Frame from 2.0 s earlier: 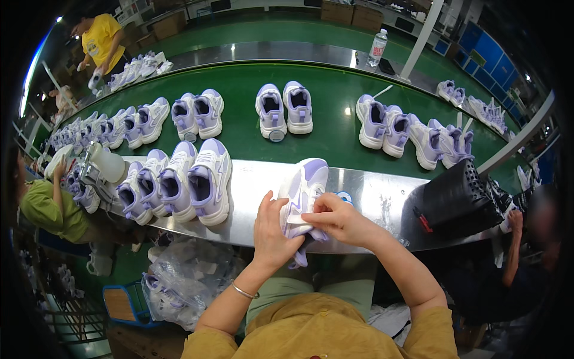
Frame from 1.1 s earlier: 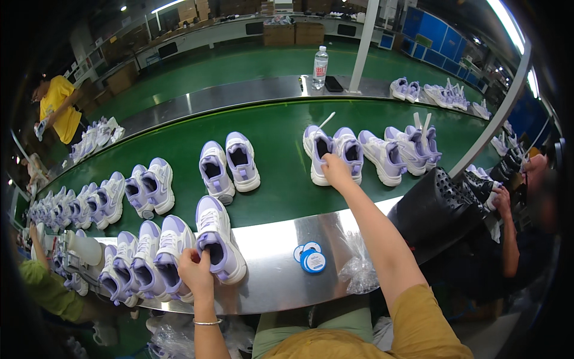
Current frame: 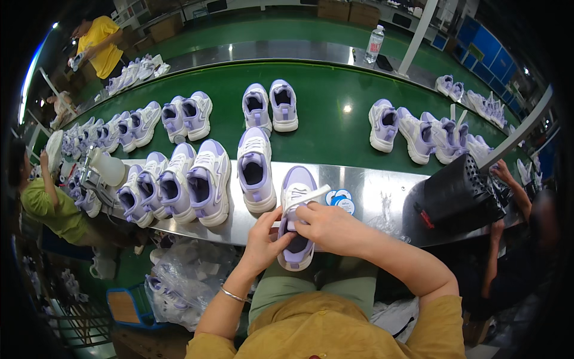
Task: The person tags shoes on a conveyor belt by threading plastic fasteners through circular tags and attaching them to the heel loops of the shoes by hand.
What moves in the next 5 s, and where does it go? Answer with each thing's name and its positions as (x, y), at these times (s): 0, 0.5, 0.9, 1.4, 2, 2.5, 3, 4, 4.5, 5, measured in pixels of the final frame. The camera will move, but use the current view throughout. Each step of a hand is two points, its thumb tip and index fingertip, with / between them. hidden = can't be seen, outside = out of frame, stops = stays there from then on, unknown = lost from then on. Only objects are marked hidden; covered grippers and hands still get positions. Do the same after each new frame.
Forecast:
white and purple sneaker: (297, 215) (299, 214) (298, 217) (287, 219) (308, 179) stops
thin clear plastic fastener: hidden hidden hidden hidden hidden hidden (391, 176) hidden hidden (357, 201)
left hand: (290, 234)/(284, 209) (291, 230)/(286, 206) (272, 229)/(274, 220) (254, 226)/(251, 218) (294, 180)/(297, 173) (380, 232)/(385, 220) (386, 234)/(390, 217) (340, 223)/(341, 201) (341, 223)/(344, 207) (355, 206)/(355, 204)
right hand: (309, 233)/(306, 225) (340, 212)/(339, 196) (312, 195)/(306, 188) (305, 245)/(296, 230) (403, 204)/(402, 202) (388, 188)/(387, 187) (393, 177)/(398, 175) (350, 209)/(356, 202) (357, 200)/(360, 200) (366, 204)/(361, 204)

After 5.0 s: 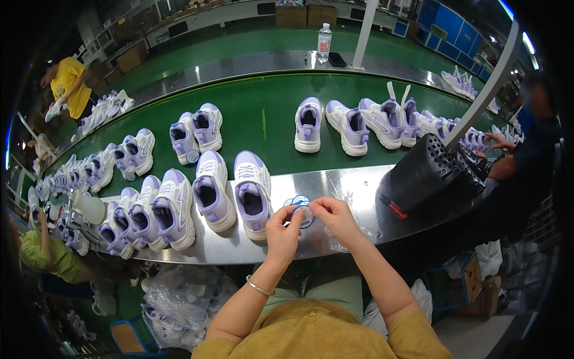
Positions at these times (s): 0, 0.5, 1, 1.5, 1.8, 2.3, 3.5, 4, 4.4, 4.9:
round blue and white tag: (302, 216) (285, 216) (277, 221) (274, 223) (275, 224) (256, 257) hidden (214, 251) (217, 246) (213, 249)
thin clear plastic fastener: (303, 206) (283, 216) (276, 220) (273, 222) (274, 223) (258, 245) (227, 239) (210, 237) (217, 232) (210, 236)
left hand: (301, 211)/(301, 209) (285, 220)/(285, 216) (275, 225)/(275, 219) (270, 228)/(270, 222) (271, 229)/(271, 223) (257, 249)/(259, 248) (215, 241)/(219, 238) (197, 244)/(196, 240) (212, 239)/(215, 238) (206, 241)/(209, 241)
right hand: (312, 208)/(309, 208) (292, 229)/(290, 198) (285, 230)/(278, 200) (281, 235)/(274, 202) (282, 233)/(274, 202) (266, 255)/(269, 248) (243, 245)/(245, 245) (229, 241)/(224, 234) (219, 230)/(219, 224) (214, 237)/(214, 233)

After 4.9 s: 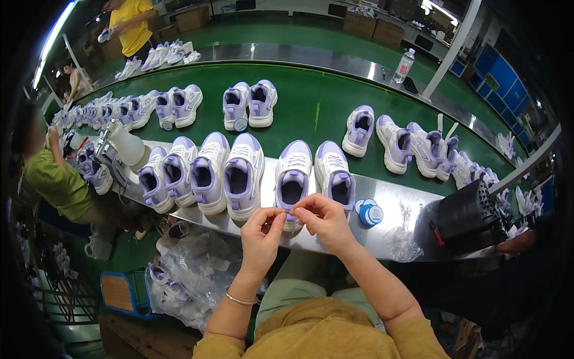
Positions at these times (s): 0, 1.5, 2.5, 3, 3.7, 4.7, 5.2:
white and purple sneaker: (292, 180) (283, 129) (266, 115) stops
white and purple sneaker: (335, 179) (312, 138) (296, 121) stops
round blue and white tag: (291, 225) hidden hidden hidden hidden (270, 141) (270, 141)
round blue and white tag: (374, 215) (374, 215) (374, 215) (374, 215) (374, 215) (389, 222) (387, 222)
clear bag of plastic fasteners: (403, 242) hidden (435, 242) (440, 249) (464, 247) stops
thin clear plastic fastener: hidden hidden hidden (414, 213) (455, 203) (406, 219) (393, 219)
left hand: (282, 215)/(283, 216) (279, 155)/(279, 143) (398, 238)/(399, 231) (402, 236)/(403, 222) (403, 230)/(404, 223) (393, 221)/(390, 220) (388, 224)/(386, 222)
right hand: (297, 213)/(295, 209) (305, 153)/(312, 147) (398, 213)/(403, 211) (415, 214)/(413, 216) (457, 204)/(454, 205) (405, 222)/(407, 221) (398, 219)/(401, 219)

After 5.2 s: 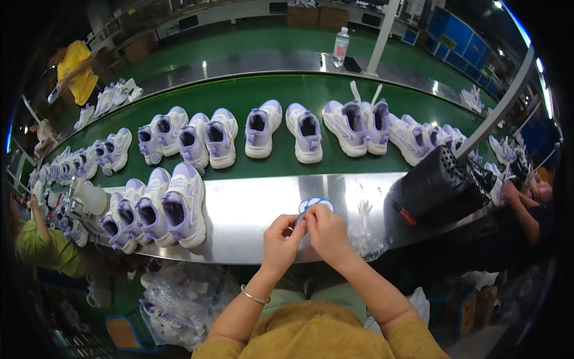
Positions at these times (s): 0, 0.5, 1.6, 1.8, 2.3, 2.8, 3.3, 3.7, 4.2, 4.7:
white and purple sneaker: (304, 133) (304, 133) (304, 133) (304, 133) (304, 133) (304, 133) (304, 133) (304, 133) (304, 133) (287, 134)
round blue and white tag: (300, 220) (278, 218) (280, 140) (275, 140) (258, 139) hidden hidden hidden hidden (242, 133)
thin clear plastic fastener: (304, 215) (278, 215) (272, 152) (267, 152) (263, 138) (258, 141) (248, 142) (242, 145) (245, 149) hidden
left hand: (300, 221)/(301, 219) (276, 214)/(275, 216) (262, 156)/(263, 156) (262, 155)/(263, 155) (260, 144)/(262, 140) (256, 148)/(256, 149) (246, 150)/(249, 142) (244, 150)/(245, 141) (248, 152)/(246, 144) (255, 151)/(243, 138)
right hand: (308, 215)/(312, 214) (284, 216)/(285, 215) (284, 149)/(284, 151) (274, 150)/(274, 152) (267, 140)/(265, 137) (261, 143)/(260, 142) (249, 142)/(252, 143) (245, 145)/(251, 147) (245, 149)/(253, 150) (290, 148)/(294, 144)

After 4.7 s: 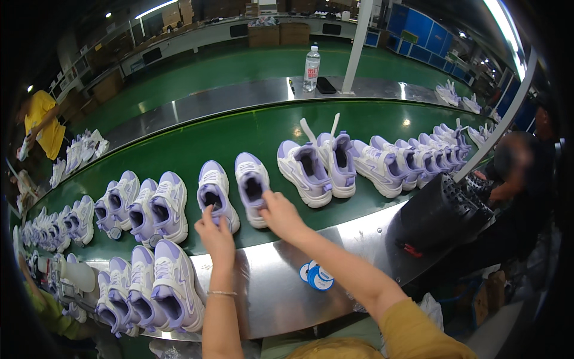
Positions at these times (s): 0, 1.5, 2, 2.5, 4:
white and purple sneaker: (216, 196) (194, 203) stops
white and purple sneaker: (253, 188) (228, 204) stops
white and purple sneaker: (304, 173) (279, 287) (281, 285) (282, 296) (239, 265)
white and purple sneaker: (337, 165) (337, 165) (337, 165) (337, 165) (321, 234)
left hand: (224, 217)/(208, 205) (285, 307)/(257, 283) (297, 316)/(264, 291) (302, 324)/(275, 305) (233, 306)/(222, 305)
right hand: (259, 209)/(262, 202) (310, 306)/(303, 304) (346, 294)/(346, 280) (315, 315)/(301, 312) (333, 263)/(333, 250)

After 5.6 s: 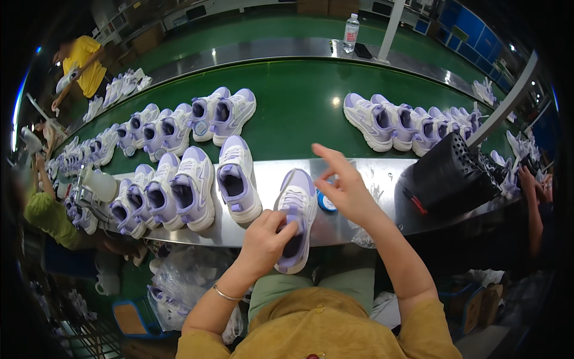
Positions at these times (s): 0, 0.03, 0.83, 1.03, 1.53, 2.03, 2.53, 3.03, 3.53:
white and purple sneaker: (238, 180) (238, 180) (238, 180) (238, 180) (238, 180) (250, 173) (340, 173) stops
white and purple sneaker: (294, 220) (295, 219) (290, 219) (291, 218) (301, 207) (299, 188) stops
clear bag of plastic fasteners: (366, 233) (366, 233) (366, 233) (366, 233) (366, 233) (366, 233) (366, 233) (407, 226) (442, 213)
left hand: (288, 230)/(296, 224) (287, 230)/(294, 224) (254, 229)/(262, 219) (255, 228)/(262, 217) (276, 222)/(280, 211) (256, 202)/(247, 193) (288, 215)/(284, 206) (395, 232)/(395, 211) (381, 227)/(382, 209)
right hand: (327, 184)/(323, 163) (319, 185)/(314, 163) (313, 236)/(305, 228) (304, 249)/(298, 235) (301, 270)/(296, 249) (374, 197)/(376, 190) (387, 188)/(388, 190) (406, 183)/(401, 183) (381, 179)/(380, 176)

